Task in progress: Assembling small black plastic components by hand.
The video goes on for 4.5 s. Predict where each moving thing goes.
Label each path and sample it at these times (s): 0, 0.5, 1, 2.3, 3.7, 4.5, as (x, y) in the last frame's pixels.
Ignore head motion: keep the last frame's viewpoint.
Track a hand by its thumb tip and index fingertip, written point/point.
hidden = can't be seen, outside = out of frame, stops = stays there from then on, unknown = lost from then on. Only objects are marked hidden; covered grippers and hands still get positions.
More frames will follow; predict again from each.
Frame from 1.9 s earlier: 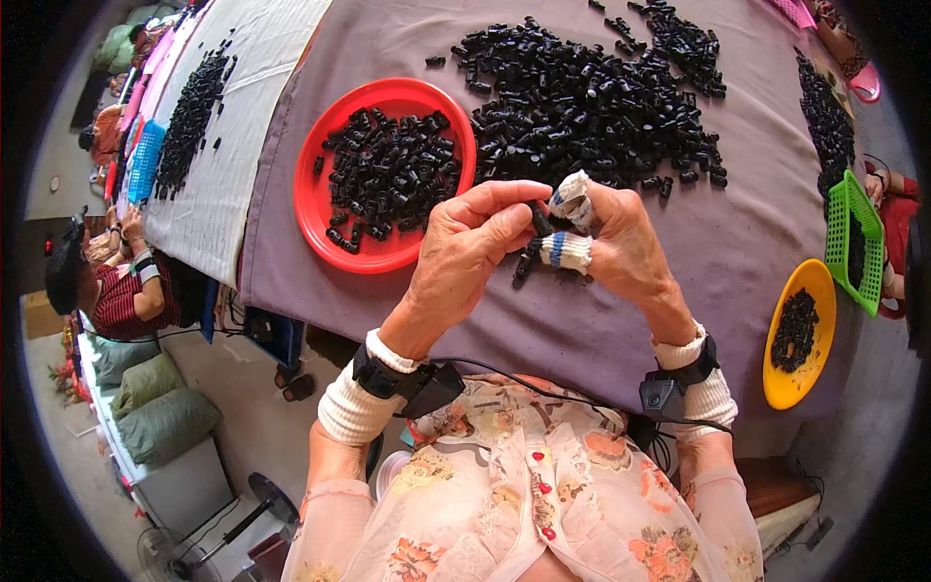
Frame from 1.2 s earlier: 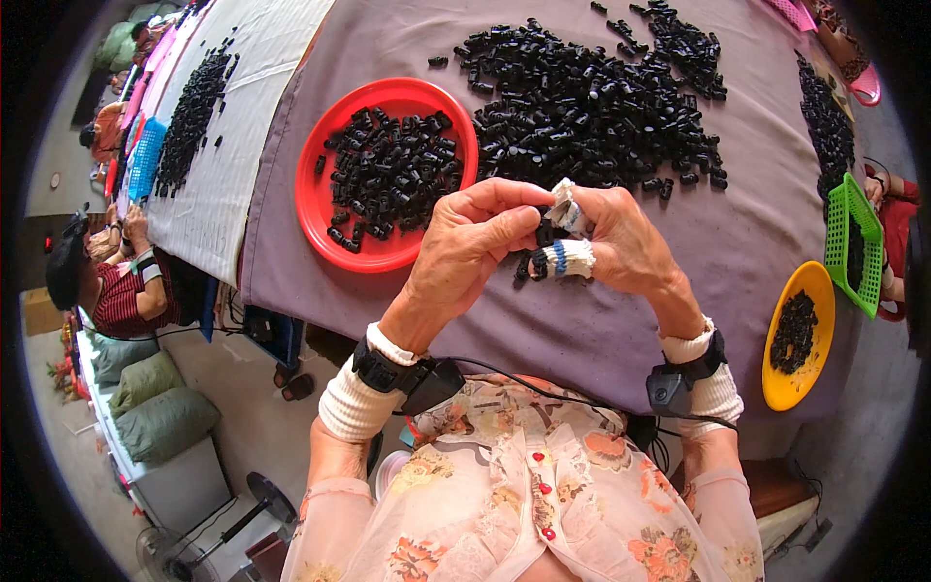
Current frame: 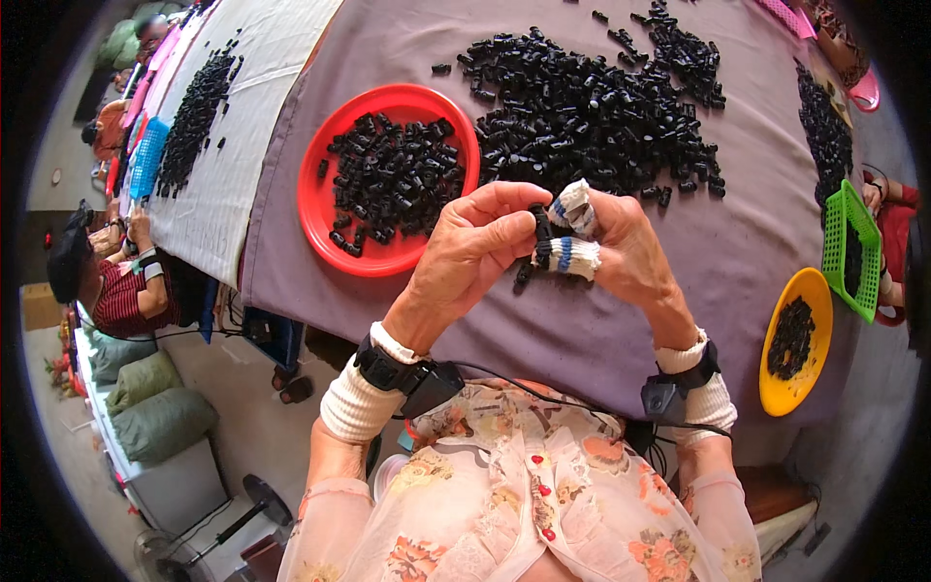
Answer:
small black plastic component: (541, 226) (533, 218) (534, 222) (484, 203) (525, 214) hidden
left hand: (522, 214)/(541, 191) (533, 229)/(540, 201) (541, 239)/(545, 212) (472, 210)/(494, 192) (521, 211)/(528, 188) (400, 171)/(393, 146)
right hand: (545, 252)/(556, 229) (545, 241)/(549, 242) (549, 235)/(555, 259) (551, 244)/(550, 246) (536, 239)/(550, 220) (590, 217)/(598, 201)

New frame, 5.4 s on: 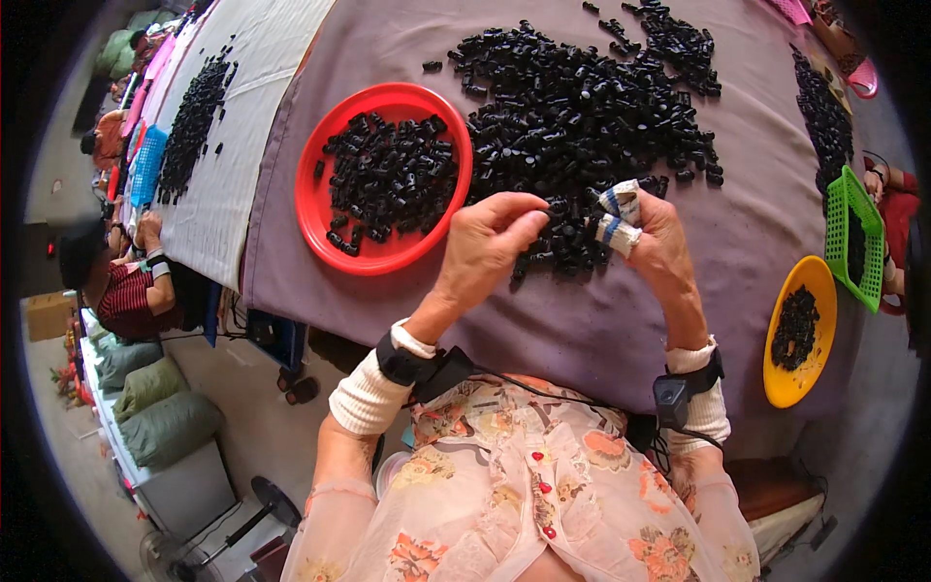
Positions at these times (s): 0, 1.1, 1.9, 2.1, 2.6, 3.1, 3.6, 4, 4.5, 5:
small black plastic component: hidden (537, 210) (545, 209) (539, 210) (540, 208) (529, 205) (533, 209) (530, 217) (534, 220) (535, 229)
left hand: (539, 219)/(541, 208) (514, 206)/(527, 194) (526, 213)/(535, 203) (519, 203)/(531, 195) (518, 202)/(532, 194) (510, 206)/(525, 189) (517, 210)/(535, 192) (510, 203)/(525, 192) (508, 207)/(526, 195) (513, 209)/(535, 199)
right hand: (595, 223)/(601, 214) (549, 226)/(554, 209) (551, 236)/(550, 217) (546, 236)/(549, 215) (543, 225)/(553, 215) (559, 216)/(563, 204) (554, 215)/(561, 201) (544, 230)/(554, 203) (539, 246)/(560, 222) (530, 262)/(549, 234)

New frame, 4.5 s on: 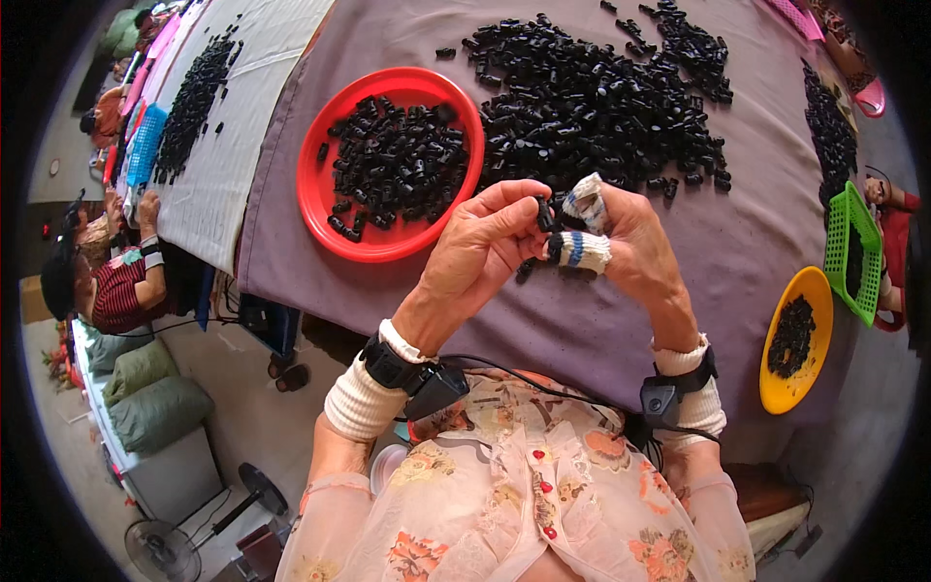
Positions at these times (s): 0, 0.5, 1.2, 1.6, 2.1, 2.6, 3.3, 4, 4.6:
small black plastic component: (545, 214) (547, 223) (547, 228) (546, 225) (541, 223) (544, 225) (547, 223) (521, 224) (524, 246)
left hand: (520, 199)/(539, 188) (527, 201)/(549, 193) (534, 209)/(553, 198) (530, 206)/(551, 195) (526, 204)/(548, 193) (529, 209)/(549, 196) (532, 209)/(534, 196) (498, 219)/(514, 192) (503, 235)/(519, 212)
right hand: (550, 240)/(571, 217) (540, 256)/(559, 229) (536, 261)/(556, 236) (537, 260)/(553, 242) (533, 260)/(561, 235) (534, 260)/(553, 232) (532, 245)/(549, 220) (516, 253)/(538, 226) (509, 284)/(538, 243)

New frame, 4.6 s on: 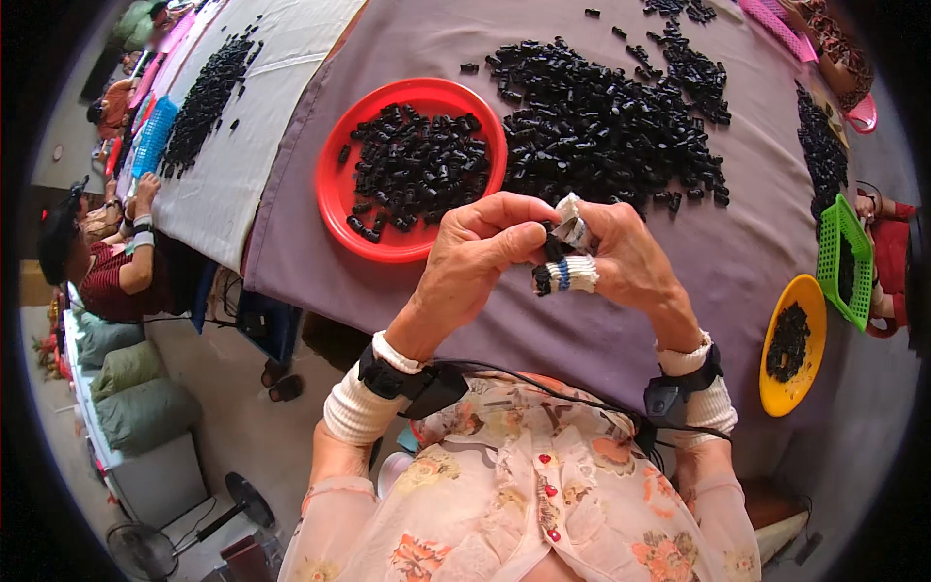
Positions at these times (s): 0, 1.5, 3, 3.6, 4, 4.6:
small black plastic component: (551, 243) (563, 230) (475, 202) hidden hidden hidden
left hand: (535, 230)/(548, 212) (541, 217)/(547, 201) (474, 210)/(482, 191) (579, 251)/(574, 234) (582, 230)/(580, 214) (543, 195)/(555, 188)
right hand: (537, 278)/(562, 243) (551, 251)/(567, 228) (570, 201)/(574, 216) (622, 196)/(620, 201) (625, 212)/(627, 211) (571, 218)/(574, 199)

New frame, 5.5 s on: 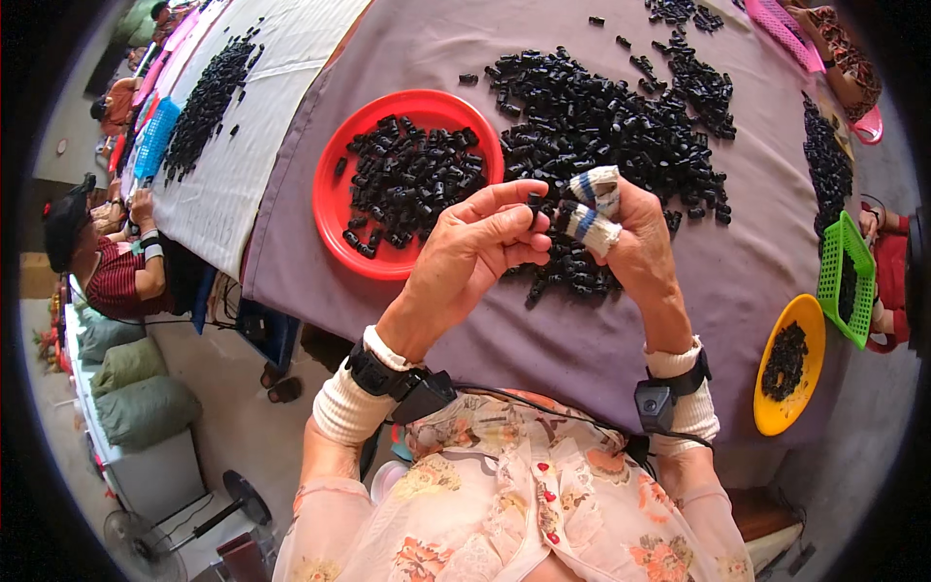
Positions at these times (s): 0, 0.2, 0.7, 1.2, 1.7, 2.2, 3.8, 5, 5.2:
small black plastic component: (535, 208) (538, 207) (567, 211) (580, 219) (600, 211) (577, 214) (583, 218) (574, 240) (571, 242)
left hand: (535, 206)/(555, 189) (536, 197)/(557, 184) (544, 188)/(563, 189) (568, 199)/(569, 193) (566, 198)/(579, 186) (556, 194)/(578, 182) (568, 197)/(588, 186) (560, 223)/(580, 213) (554, 225)/(576, 212)
right hand: (578, 221)/(584, 204) (580, 236)/(589, 215) (572, 242)/(580, 218) (573, 242)/(585, 219) (588, 235)/(595, 216) (577, 254)/(592, 228) (575, 259)/(594, 241) (565, 281)/(589, 252) (558, 285)/(583, 256)

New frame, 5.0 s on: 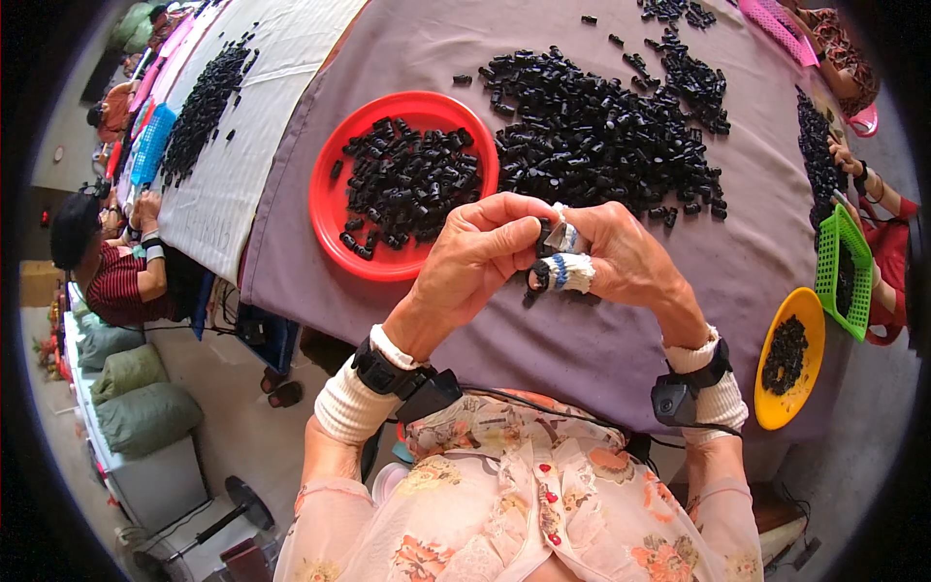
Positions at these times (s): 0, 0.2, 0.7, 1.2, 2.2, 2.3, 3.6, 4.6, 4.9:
left hand: (527, 222)/(547, 211) (521, 225)/(542, 210) (524, 232)/(546, 217) (531, 220)/(548, 209) (542, 220)/(554, 207) (543, 220)/(554, 207) (530, 218)/(547, 204) (534, 219)/(550, 207) (529, 209)/(547, 191)
right hand: (538, 279)/(561, 248) (530, 283)/(555, 252) (535, 289)/(561, 255) (541, 272)/(563, 247) (545, 270)/(561, 238) (546, 269)/(560, 238) (545, 272)/(561, 238) (545, 268)/(565, 242) (551, 251)/(564, 232)

